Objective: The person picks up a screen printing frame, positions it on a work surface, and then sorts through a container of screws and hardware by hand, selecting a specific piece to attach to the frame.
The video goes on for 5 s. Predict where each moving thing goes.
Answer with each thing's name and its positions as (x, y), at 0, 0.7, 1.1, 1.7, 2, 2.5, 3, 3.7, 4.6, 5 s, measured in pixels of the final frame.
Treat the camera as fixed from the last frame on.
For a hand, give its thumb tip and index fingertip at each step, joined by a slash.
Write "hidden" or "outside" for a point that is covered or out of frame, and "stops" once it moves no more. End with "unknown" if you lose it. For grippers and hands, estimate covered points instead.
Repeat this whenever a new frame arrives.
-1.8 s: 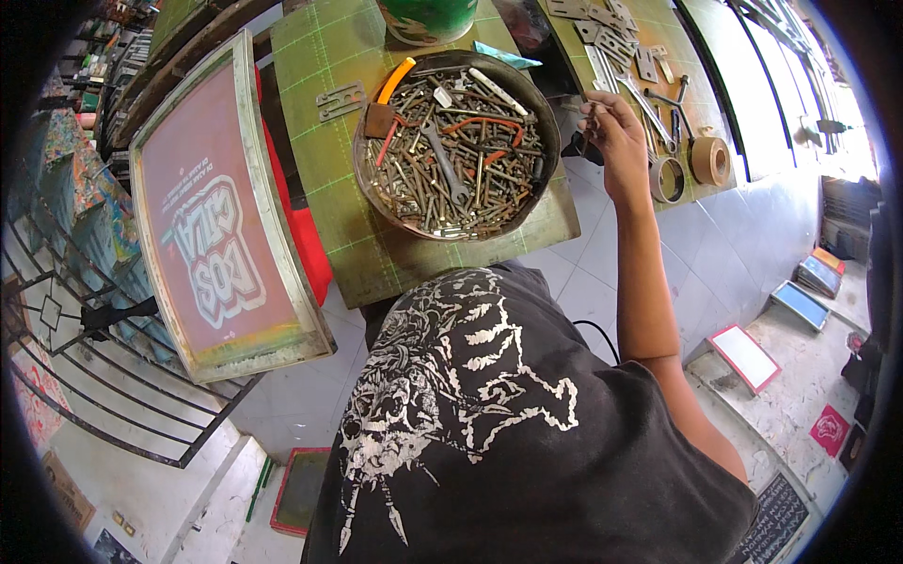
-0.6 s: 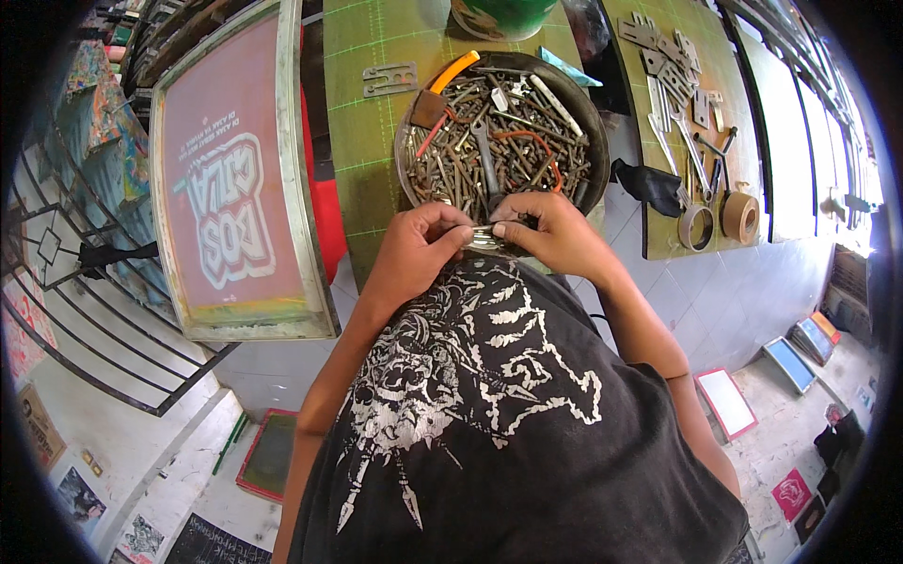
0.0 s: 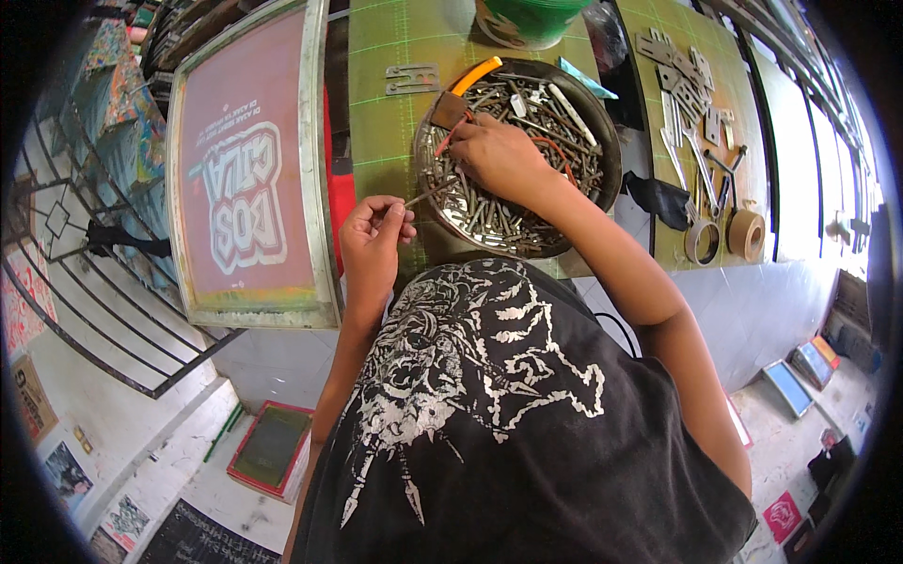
long silver bolt: (422, 196) (450, 199) (456, 209) (299, 54) outside outside outside outside (426, 153) (441, 158)
left hand: (397, 205)/(402, 204) (435, 202)/(439, 195) (451, 214)/(454, 197) (306, 16)/(309, 34) outside outside outside outside (431, 166)/(434, 168) (444, 171)/(450, 172)
right hand: (468, 165)/(464, 154) (485, 159)/(486, 161) (484, 165)/(484, 163) (521, 147)/(514, 140) (515, 156)/(513, 144) (509, 165)/(510, 154) (504, 170)/(507, 157) (524, 152)/(523, 143) (496, 157)/(492, 142) (530, 141)/(524, 136)

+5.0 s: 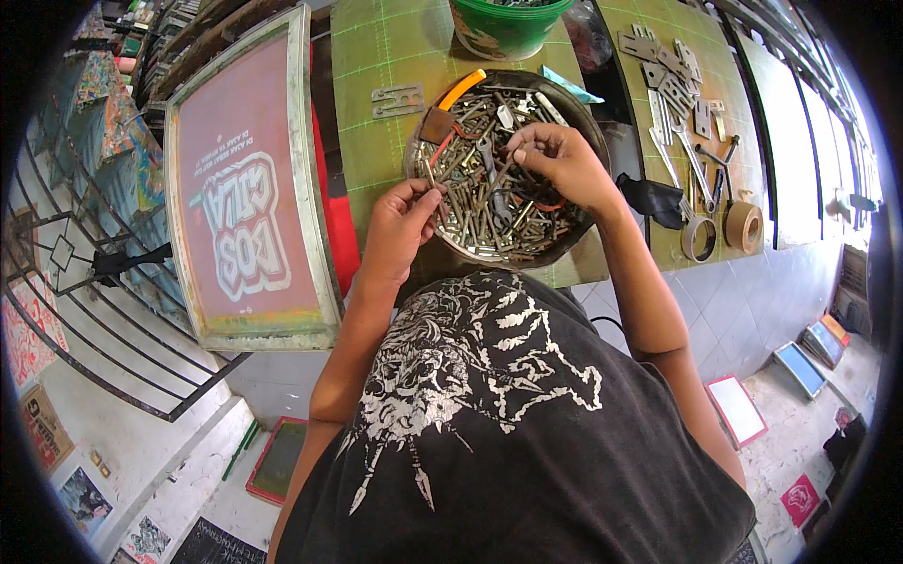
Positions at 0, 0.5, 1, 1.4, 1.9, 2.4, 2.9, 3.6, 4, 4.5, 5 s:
long silver bolt: (432, 179) (465, 178) (426, 184) (422, 183) (428, 180) (451, 173) (454, 173) (462, 169) (444, 197) (450, 240) hidden
long brownish bolt: (502, 172) (478, 207) (416, 238) (414, 234) (419, 232) (448, 214) (457, 209) hidden hidden hidden hidden
left hand: (435, 191)/(441, 192) (461, 199)/(473, 195) (419, 188)/(431, 174) (416, 185)/(423, 175) (423, 181)/(429, 173) (453, 174)/(458, 170) (451, 170)/(460, 161) (448, 169)/(454, 161) (447, 200)/(453, 199) (447, 220)/(437, 238) (421, 211)/(420, 226)
right hand: (518, 156)/(511, 151) (487, 180)/(477, 170) (522, 144)/(516, 127) (479, 194)/(470, 183) (513, 152)/(513, 151) (499, 172)/(504, 166) (497, 177)/(496, 170) (499, 198)/(493, 182) (481, 224)/(466, 217) (467, 254)/(468, 236) (487, 108)/(489, 105)

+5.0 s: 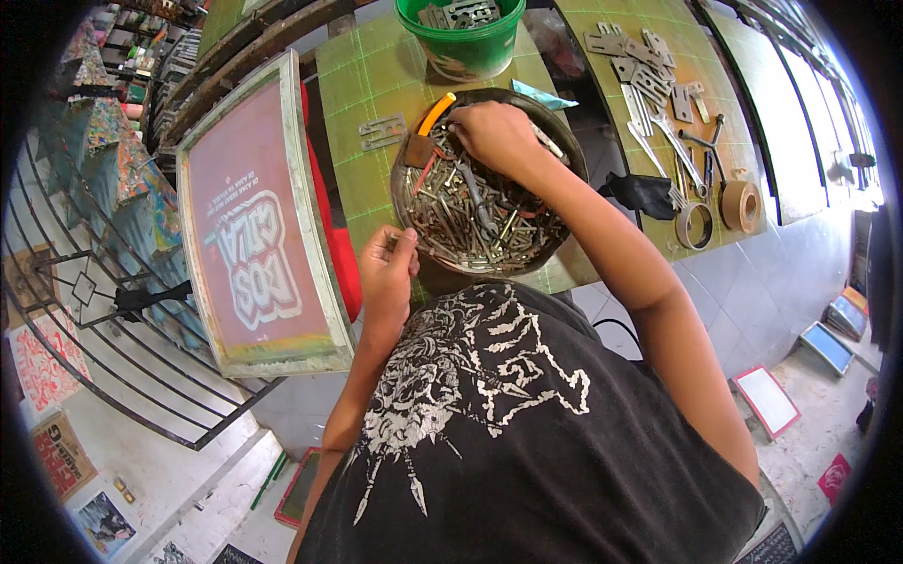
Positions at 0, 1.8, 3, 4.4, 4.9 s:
long brownish bolt: hidden (413, 272) (415, 262) (408, 256) (408, 253)
right hand: (461, 130)/(465, 127) (529, 111)/(532, 102) (538, 163)/(532, 156) (537, 221)/(517, 211) (497, 198)/(464, 191)

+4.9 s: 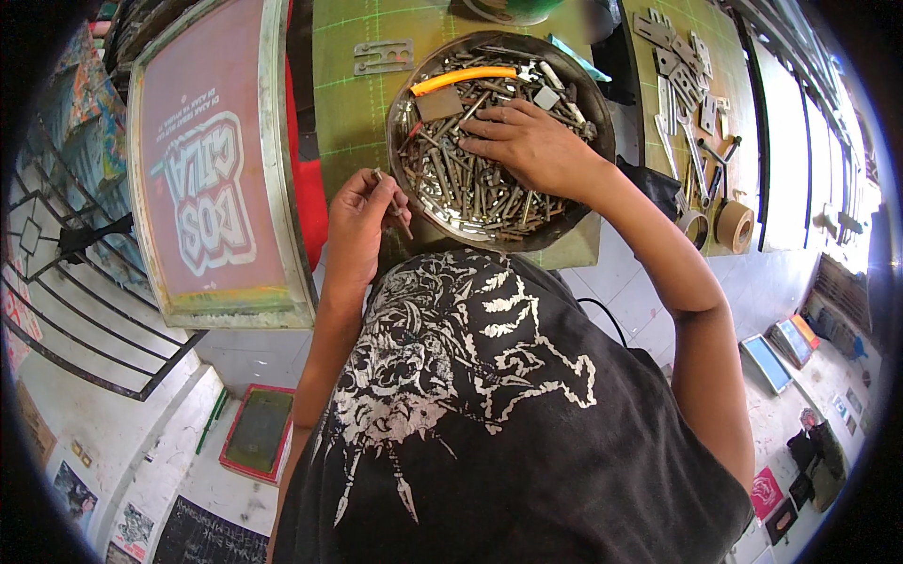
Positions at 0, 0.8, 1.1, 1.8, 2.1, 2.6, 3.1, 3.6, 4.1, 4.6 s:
yellow-orange tube: (463, 75) (463, 75) (463, 75) (463, 75) (463, 75) (463, 75) (463, 75) (462, 84) (473, 138) (497, 151)
brown square plate: (439, 104) (439, 104) (439, 104) (439, 104) (439, 104) (439, 104) (439, 104) (439, 104) (439, 104) (480, 172)
long brownish bolt: (395, 206) (397, 209) (396, 210) (389, 211) (389, 213) (389, 212) (427, 204) (415, 208) (403, 212) hidden
left hand: (386, 179)/(391, 189) (388, 183)/(394, 190) (382, 185)/(389, 193) (376, 180)/(383, 190) (375, 182)/(383, 190) (376, 183)/(387, 192) (439, 212)/(437, 213) (414, 211)/(412, 222) (395, 207)/(394, 218) (379, 200)/(381, 212)
right hand: (507, 158)/(471, 142) (508, 168)/(492, 148) (533, 175)/(530, 159) (478, 177)/(474, 170) (482, 188)/(479, 187) (490, 192)/(482, 186) (472, 212)/(464, 193) (456, 126)/(454, 86) (480, 159)/(461, 105) (487, 162)/(476, 130)

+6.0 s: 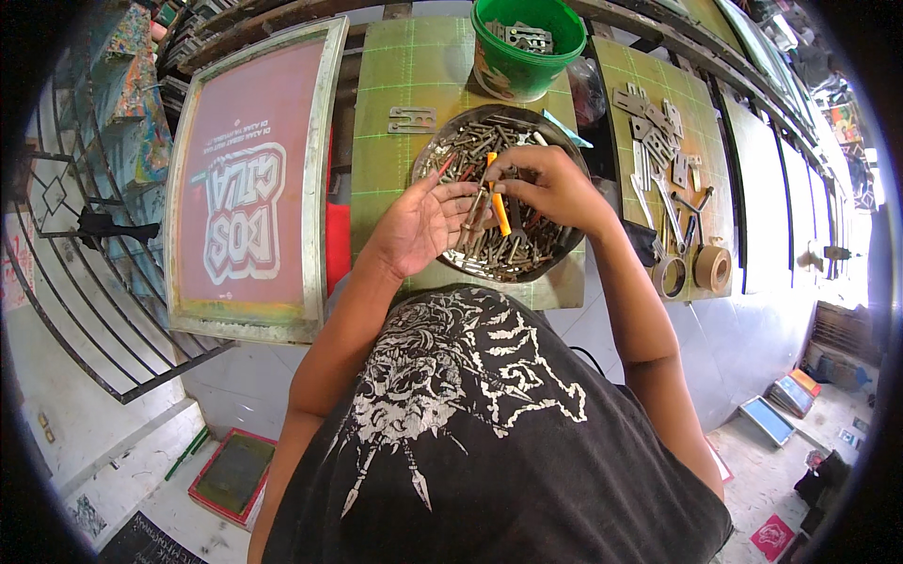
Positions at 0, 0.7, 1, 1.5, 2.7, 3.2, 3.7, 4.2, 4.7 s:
long brownish bolt: (463, 226) (451, 239) (444, 231) (417, 193) hidden (224, 405) (179, 420) (142, 380) (128, 326)
long steel bolt: (477, 204) (461, 230) (452, 234) (429, 201) (316, 302) (209, 399) (167, 413) (144, 365) (129, 323)
left hand: (436, 172)/(478, 187) (451, 215)/(469, 206) (449, 210)/(459, 200) (413, 185)/(418, 172) (298, 309)/(310, 311) (205, 406)/(211, 403) (170, 423)/(172, 421) (136, 380)/(139, 379) (128, 330)/(132, 331)
right hand: (505, 188)/(495, 174) (473, 206)/(470, 196) (486, 189)/(489, 174) (432, 217)/(426, 218) (332, 301)/(323, 287) (217, 390)/(207, 375) (177, 422)/(180, 419) (143, 376)/(143, 376) (127, 330)/(127, 322)

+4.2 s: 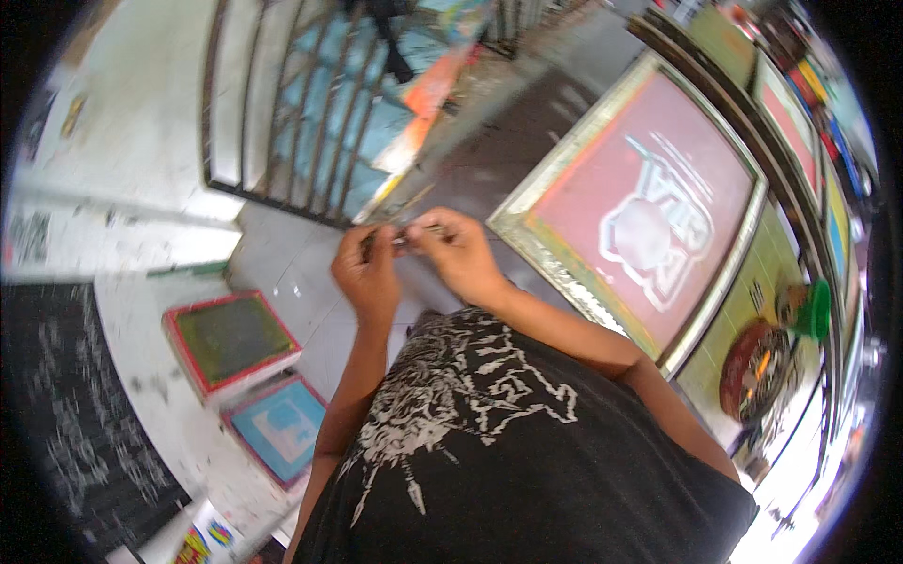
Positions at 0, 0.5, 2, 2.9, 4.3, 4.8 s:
long brownish bolt: (399, 238) (416, 133) outside outside (740, 189) (756, 131)
long steel bolt: (436, 228) (425, 147) (517, 26) (604, 15) (620, 90) (653, 65)
left hand: (384, 227)/(386, 230) (400, 147)/(408, 155) (500, 26)/(498, 35) (595, 10)/(589, 13) (739, 190)/(741, 198) (657, 53)/(657, 60)
right hand: (411, 237)/(410, 235) (420, 151)/(427, 143) (518, 24)/(536, 18) (607, 15)/(617, 22) (629, 103)/(632, 110) (656, 76)/(657, 83)

